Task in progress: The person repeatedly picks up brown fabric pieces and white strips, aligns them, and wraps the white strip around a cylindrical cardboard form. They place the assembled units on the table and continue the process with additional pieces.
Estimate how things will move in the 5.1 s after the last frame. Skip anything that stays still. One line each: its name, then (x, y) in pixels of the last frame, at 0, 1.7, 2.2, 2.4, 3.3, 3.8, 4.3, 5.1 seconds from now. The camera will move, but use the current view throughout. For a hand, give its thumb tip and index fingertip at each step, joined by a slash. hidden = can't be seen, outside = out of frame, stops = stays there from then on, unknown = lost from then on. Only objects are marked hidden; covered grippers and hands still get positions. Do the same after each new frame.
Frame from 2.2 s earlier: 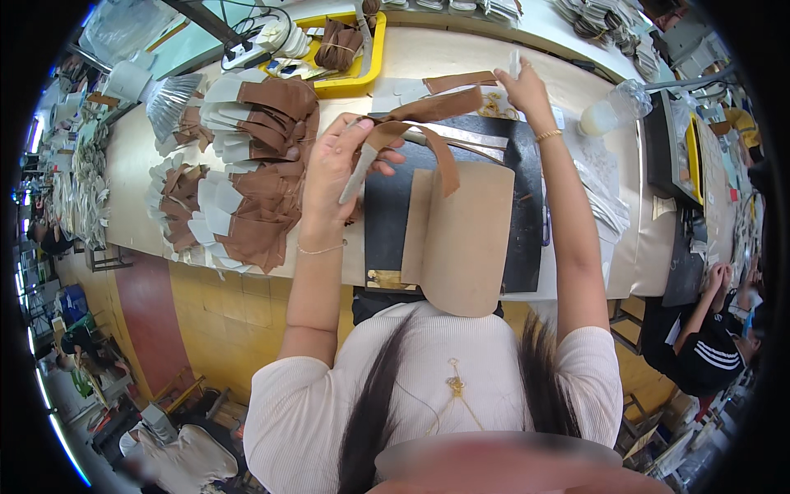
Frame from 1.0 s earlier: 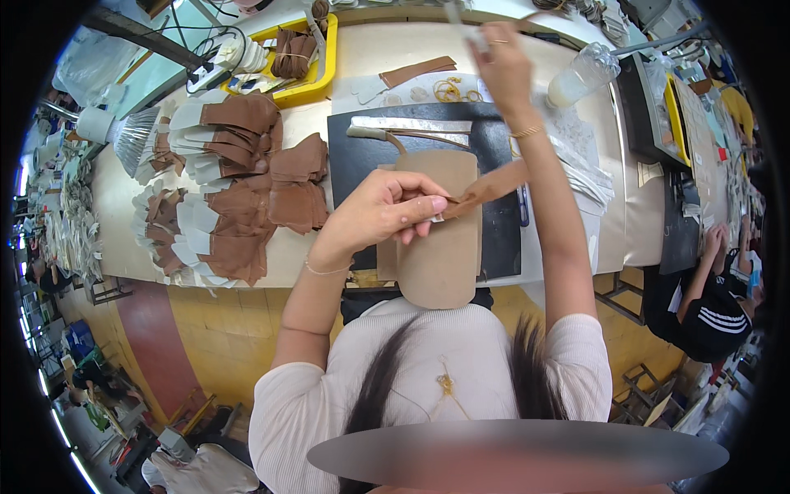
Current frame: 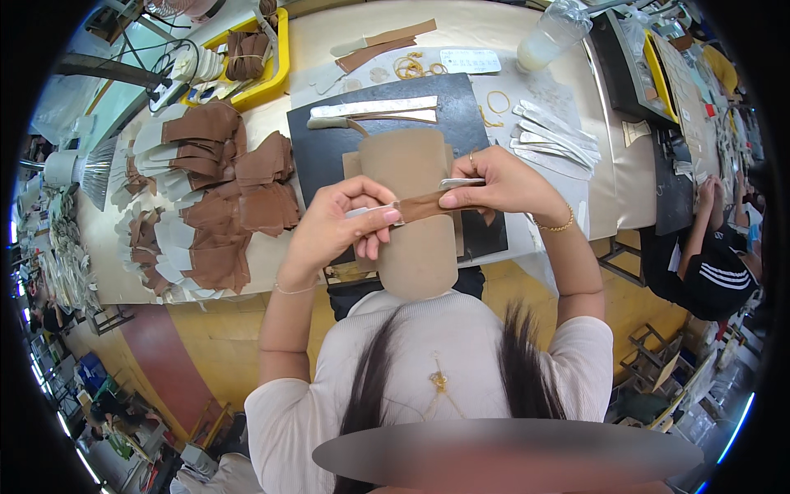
white strip: (462, 183) (415, 213) (435, 212) (433, 213) (422, 219) (414, 224) (394, 224) (399, 210)
left hand: (395, 211)/(391, 206) (367, 214)/(374, 203) (369, 214)/(370, 200) (369, 213)/(367, 199) (350, 217)/(335, 203) (354, 221)/(338, 212) (353, 221)/(339, 208) (345, 220)/(338, 200)
right hand: (445, 202)/(461, 200) (395, 212)/(409, 207) (416, 217)/(418, 192) (421, 212)/(424, 185) (447, 216)/(456, 180) (448, 205)/(461, 181) (446, 204)/(450, 187) (477, 180)/(480, 180)

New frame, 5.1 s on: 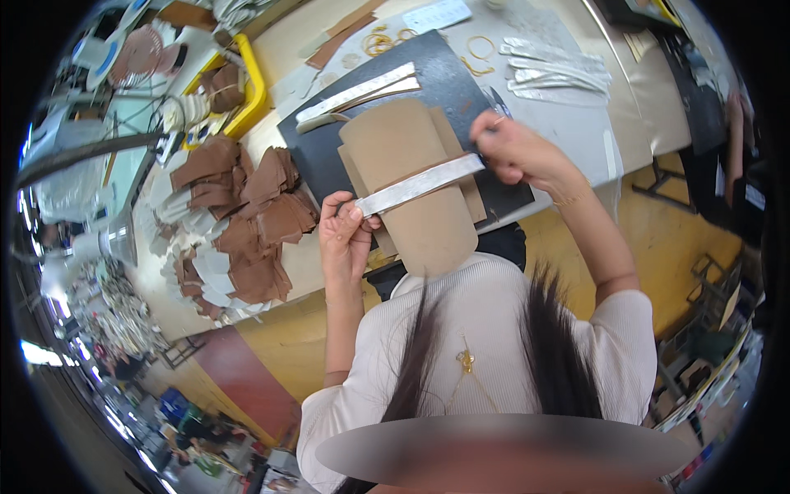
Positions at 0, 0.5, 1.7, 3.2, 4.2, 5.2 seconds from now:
white strip: (420, 184) (434, 170) (382, 136) (353, 98) stops
white strip: hidden hidden hidden hidden (591, 59) (569, 58)
left hand: (354, 211)/(345, 193) (356, 208)/(333, 195) (299, 176)/(295, 156) (187, 325)/(183, 326) (192, 310)/(188, 311) (383, 199)/(361, 155)
right hand: (472, 137)/(480, 135) (393, 286)/(361, 217) (471, 108)/(477, 50) (593, 44)/(592, 33) (588, 46)/(582, 38) (565, 81)/(556, 63)

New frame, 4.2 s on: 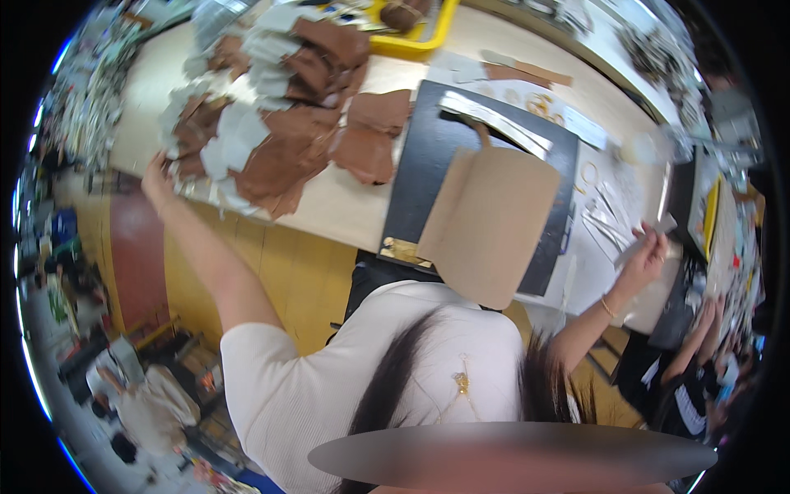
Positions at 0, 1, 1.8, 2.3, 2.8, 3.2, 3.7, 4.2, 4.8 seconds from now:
brown fabric strip with grey tip: hidden (516, 239) (509, 230) (512, 239) (507, 226) (507, 226) (508, 227) (510, 232) (494, 236)
white strip: (646, 241) (647, 236) (494, 231) (538, 217) (497, 235) (496, 234) (497, 236) (492, 239) (473, 245)
left hand: (162, 152)/(157, 151) (494, 220)/(508, 178) (462, 205)/(478, 198) (463, 206)/(474, 199) (471, 212)/(478, 202) (471, 216)/(476, 203) (468, 215)/(472, 203) (464, 214)/(460, 195) (426, 206)/(422, 190)
right hand: (652, 233)/(651, 225) (635, 246)/(638, 232) (514, 238)/(515, 238) (551, 225)/(551, 227) (514, 234)/(515, 237) (513, 235)/(515, 236) (516, 236)/(519, 237) (517, 244)/(539, 228) (537, 250)/(548, 235)

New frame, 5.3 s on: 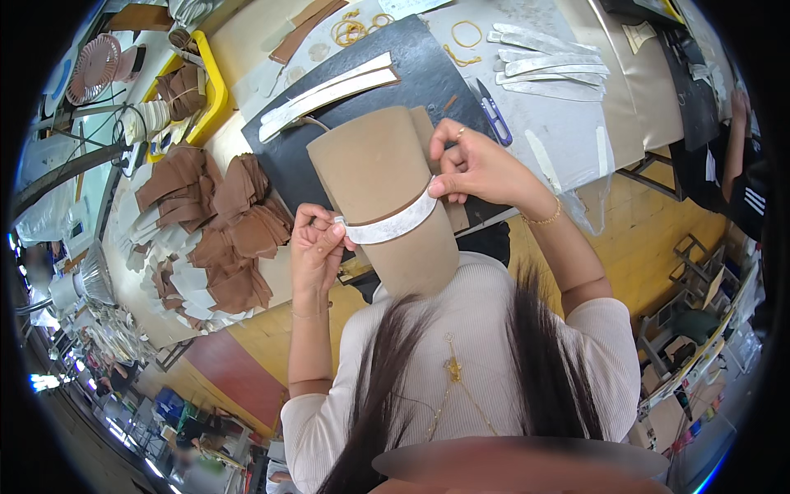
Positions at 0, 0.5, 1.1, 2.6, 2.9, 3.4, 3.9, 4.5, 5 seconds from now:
brown fabric strip with grey tip: (309, 10) (309, 10) (309, 10) (309, 10) (309, 10) (309, 10) (315, 5) outside (393, 236)
white strip: (396, 225) (390, 215) (388, 212) (325, 103) stops
white strip: hidden hidden hidden hidden hidden (541, 68) (539, 51) (476, 14) (416, 213)
left hand: (338, 225)/(324, 214) (325, 236)/(319, 214) (338, 231)/(323, 213) (260, 135)/(239, 125) (225, 167)/(210, 153) (257, 58)/(255, 54) (269, 36)/(267, 38) outside (352, 235)/(353, 211)
right hand: (426, 190)/(441, 161) (422, 206)/(411, 154) (410, 283)/(374, 227) (537, 60)/(531, 46) (546, 68)/(539, 55) (555, 67)/(552, 64) (563, 51)/(556, 45) (494, 32)/(482, 16) (432, 207)/(442, 201)

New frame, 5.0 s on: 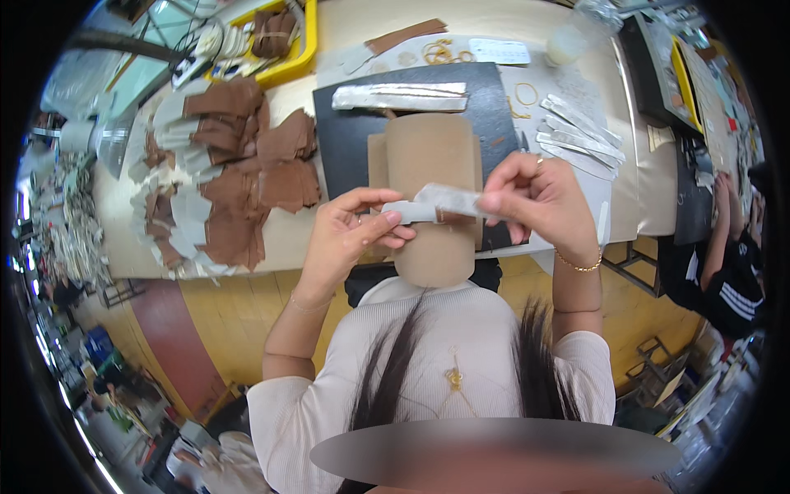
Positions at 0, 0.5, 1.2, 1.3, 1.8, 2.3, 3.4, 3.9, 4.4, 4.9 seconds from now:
white strip: (467, 203) (424, 217) (430, 216) (431, 216) (430, 216) (431, 217) (441, 225) (427, 226) (421, 228) (432, 217)
left hand: (394, 210)/(399, 192) (387, 208)/(402, 200) (398, 217)/(406, 202) (398, 217)/(405, 203) (396, 218)/(404, 204) (398, 218)/(400, 201) (386, 223)/(371, 198) (357, 222)/(344, 201) (369, 218)/(357, 199) (370, 216)/(363, 197)
right hand: (485, 198)/(491, 199) (434, 213)/(449, 216) (438, 210)/(450, 212) (439, 211)/(451, 212) (437, 211)/(448, 212) (440, 212)/(451, 212) (461, 222)/(488, 211) (489, 218)/(514, 201) (472, 210)/(502, 202) (496, 172)/(509, 190)

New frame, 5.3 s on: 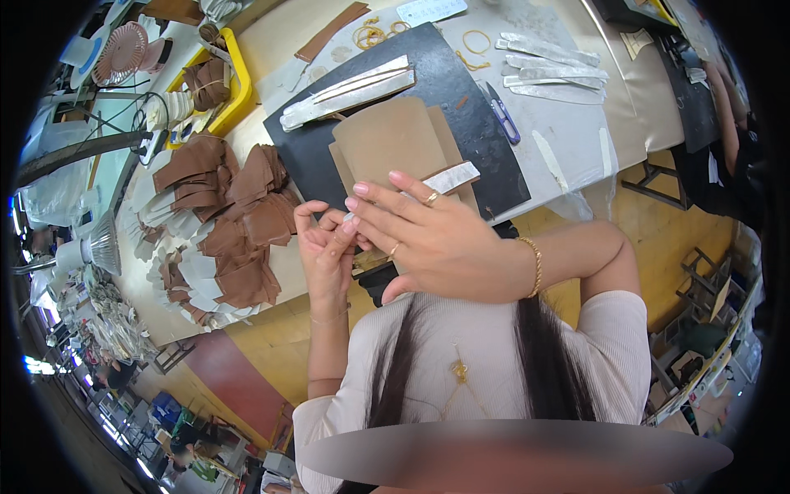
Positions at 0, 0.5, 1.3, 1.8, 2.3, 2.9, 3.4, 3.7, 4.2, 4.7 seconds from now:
brown fabric strip with grey tip: (447, 188) (412, 190) hidden hidden hidden hidden hidden hidden hidden hidden
brown fabric strip with grey tip: (322, 37) (322, 37) (322, 37) (322, 37) (322, 37) (321, 39) (321, 34) (325, 16) (421, 193) (412, 188)
white strip: (438, 184) (412, 203) (367, 109) (350, 99) stops
white strip: hidden hidden hidden hidden hidden (549, 88) (611, 100) (614, 90) (669, 78) (398, 207)
left hand: (349, 223)/(327, 201) (356, 216)/(338, 199) (276, 158)/(267, 138) (279, 140)/(251, 127) (195, 249)/(177, 245) (294, 68)/(283, 61) (305, 66)/(301, 71) (312, 21)/(306, 23) (374, 205)/(370, 197) (343, 199)/(368, 194)
right hand: (399, 295)/(360, 224) (467, 217)/(458, 154) (471, 63)/(453, 27) (500, 58)/(494, 43) (550, 78)/(547, 70) (560, 86)/(559, 80) (613, 83)/(617, 82) (621, 79)/(622, 73) (674, 101)/(671, 78) (403, 198)/(416, 193)

